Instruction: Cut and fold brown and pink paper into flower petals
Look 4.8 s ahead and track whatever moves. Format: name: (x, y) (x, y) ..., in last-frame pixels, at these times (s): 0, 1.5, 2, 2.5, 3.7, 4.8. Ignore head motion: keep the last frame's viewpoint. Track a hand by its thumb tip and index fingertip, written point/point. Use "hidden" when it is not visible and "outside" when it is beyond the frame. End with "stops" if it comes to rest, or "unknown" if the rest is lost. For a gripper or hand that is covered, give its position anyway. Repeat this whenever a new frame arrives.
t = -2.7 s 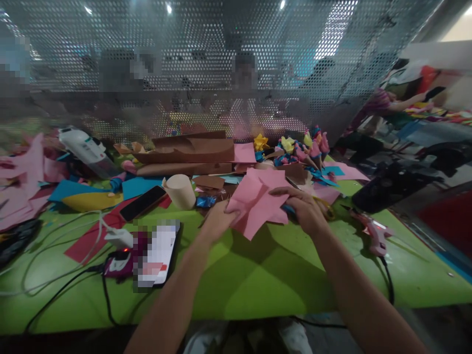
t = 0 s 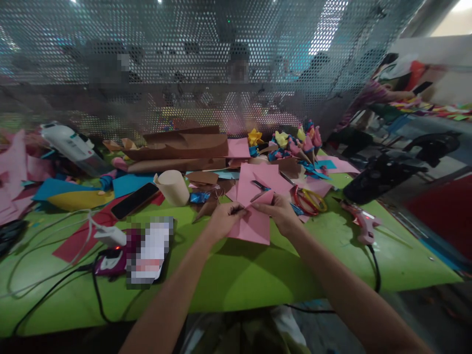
pink folded paper square: (253, 218) (253, 207) (248, 200) (252, 200) (252, 208) (254, 208)
left hand: (249, 209)/(248, 217) (243, 204)/(243, 211) (233, 200)/(235, 205) (233, 199)/(234, 205) (236, 203)/(241, 200) (238, 204)/(244, 201)
right hand: (251, 205)/(254, 203) (263, 192)/(262, 193) (263, 193)/(263, 192) (262, 194)/(264, 192) (247, 209)/(252, 210) (251, 204)/(250, 202)

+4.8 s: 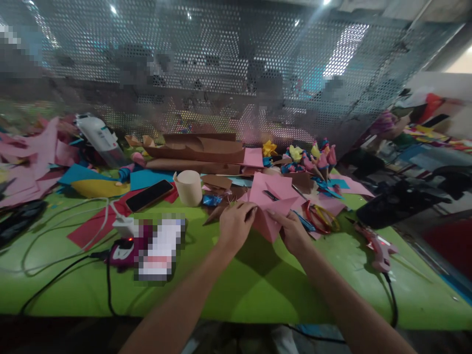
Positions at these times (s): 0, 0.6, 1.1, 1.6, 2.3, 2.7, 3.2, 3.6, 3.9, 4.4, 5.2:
pink folded paper square: (268, 216) (267, 219) (270, 213) (271, 212) (278, 207) stops
left hand: (252, 210)/(257, 208) (254, 210)/(258, 209) (252, 214)/(262, 203) (251, 214)/(259, 201) (260, 212)/(266, 204) (261, 214)/(268, 204) (261, 215)/(267, 203) (265, 215)/(268, 203) (267, 227)/(269, 201) stops

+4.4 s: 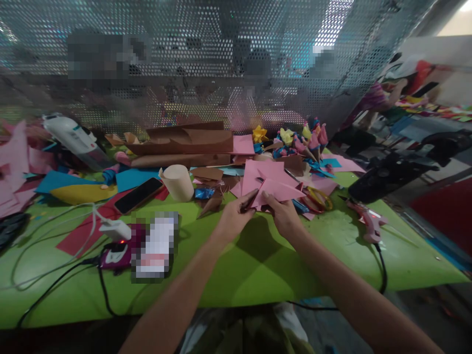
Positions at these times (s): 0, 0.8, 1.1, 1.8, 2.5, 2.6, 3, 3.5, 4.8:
pink folded paper square: (271, 193) (271, 193) (272, 193) (271, 193) (271, 193) (271, 193) (270, 192) (263, 193) (267, 203)
left hand: (255, 211)/(261, 190) (257, 212)/(260, 190) (256, 201)/(258, 190) (254, 203)/(256, 189) (255, 203)/(256, 189) (254, 205)/(256, 189) (249, 202)/(254, 187) (240, 199)/(245, 180) (247, 203)/(250, 194)
right hand: (261, 192)/(264, 193) (256, 198)/(261, 197) (257, 197)/(259, 198) (255, 198)/(259, 197) (255, 198)/(259, 194) (255, 198)/(259, 194) (259, 195)/(264, 200) (284, 180)/(280, 176) (268, 194)/(268, 196)

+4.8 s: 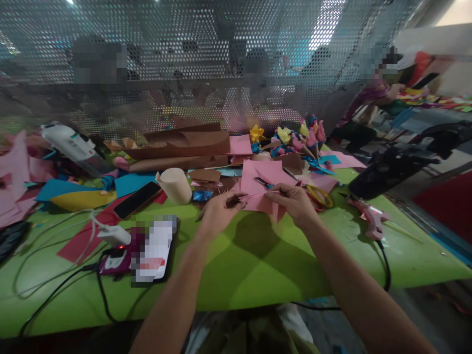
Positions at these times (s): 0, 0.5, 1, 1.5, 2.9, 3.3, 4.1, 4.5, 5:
pink folded paper square: (265, 204) (265, 204) (265, 203) (265, 204) (264, 205) (263, 204) (263, 209) (257, 213) (259, 216)
left hand: (245, 204)/(247, 195) (243, 203)/(245, 200) (240, 201)/(246, 200) (239, 199)/(239, 197) (243, 200)/(239, 197) (236, 197)/(240, 195) (244, 205)/(245, 209) (244, 206)/(248, 209) (247, 206)/(250, 210)
right hand: (265, 194)/(266, 197) (265, 193)/(268, 196) (266, 193)/(268, 195) (264, 194)/(268, 196) (264, 195)/(265, 197) (262, 196)/(264, 199) (257, 201)/(260, 204) (254, 204)/(256, 207) (253, 204)/(255, 204)

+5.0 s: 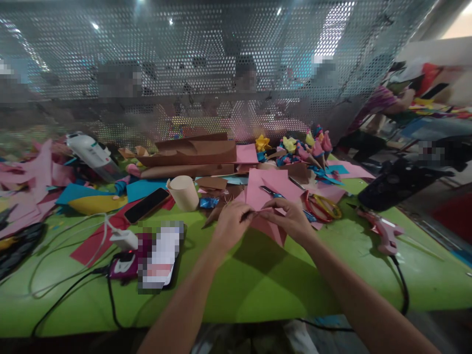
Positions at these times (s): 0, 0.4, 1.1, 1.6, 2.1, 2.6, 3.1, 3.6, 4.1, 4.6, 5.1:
pink folded paper square: (266, 225) (264, 223) (266, 218) (263, 224) (259, 215) (261, 210) (261, 217) (264, 219) (267, 220) (270, 221) (272, 223)
left hand: (253, 214)/(257, 219) (254, 215)/(256, 219) (250, 213)/(253, 214) (255, 216)/(261, 216) (250, 209)/(252, 212) (251, 204)/(248, 210) (251, 205)/(253, 209) (257, 208)/(256, 212) (257, 211)/(259, 214) (261, 214)/(263, 217) (264, 215)/(262, 220)
right hand: (260, 213)/(262, 213) (260, 212)/(261, 213) (264, 208)/(266, 211) (262, 212)/(263, 214) (265, 204)/(264, 197) (274, 205)/(269, 188) (267, 208)/(259, 206) (267, 208)/(258, 206) (268, 210)/(260, 208) stops

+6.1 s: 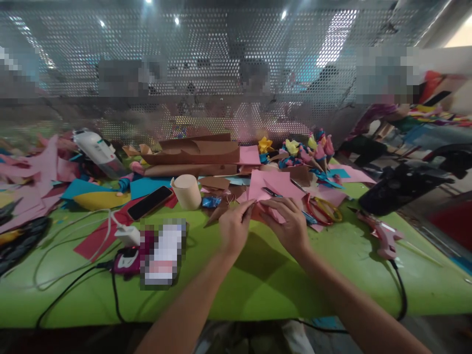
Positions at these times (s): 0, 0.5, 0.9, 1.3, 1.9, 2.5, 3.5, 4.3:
pink folded paper square: (262, 210) (263, 212) (262, 212) (268, 219) (266, 223) (261, 223) (255, 211) (258, 213)
left hand: (251, 207)/(257, 201) (254, 213)/(262, 206) (250, 210)/(258, 205) (254, 213)/(262, 210) (263, 213)/(264, 213) (265, 213)/(264, 213) (247, 200)/(246, 200) (251, 203)/(251, 202)
right hand: (262, 211)/(258, 204) (264, 207)/(263, 211) (267, 206)/(265, 207) (269, 206)/(264, 207) (265, 214)/(268, 216) (260, 213)/(266, 219) (269, 208)/(265, 196) (273, 209)/(267, 203)

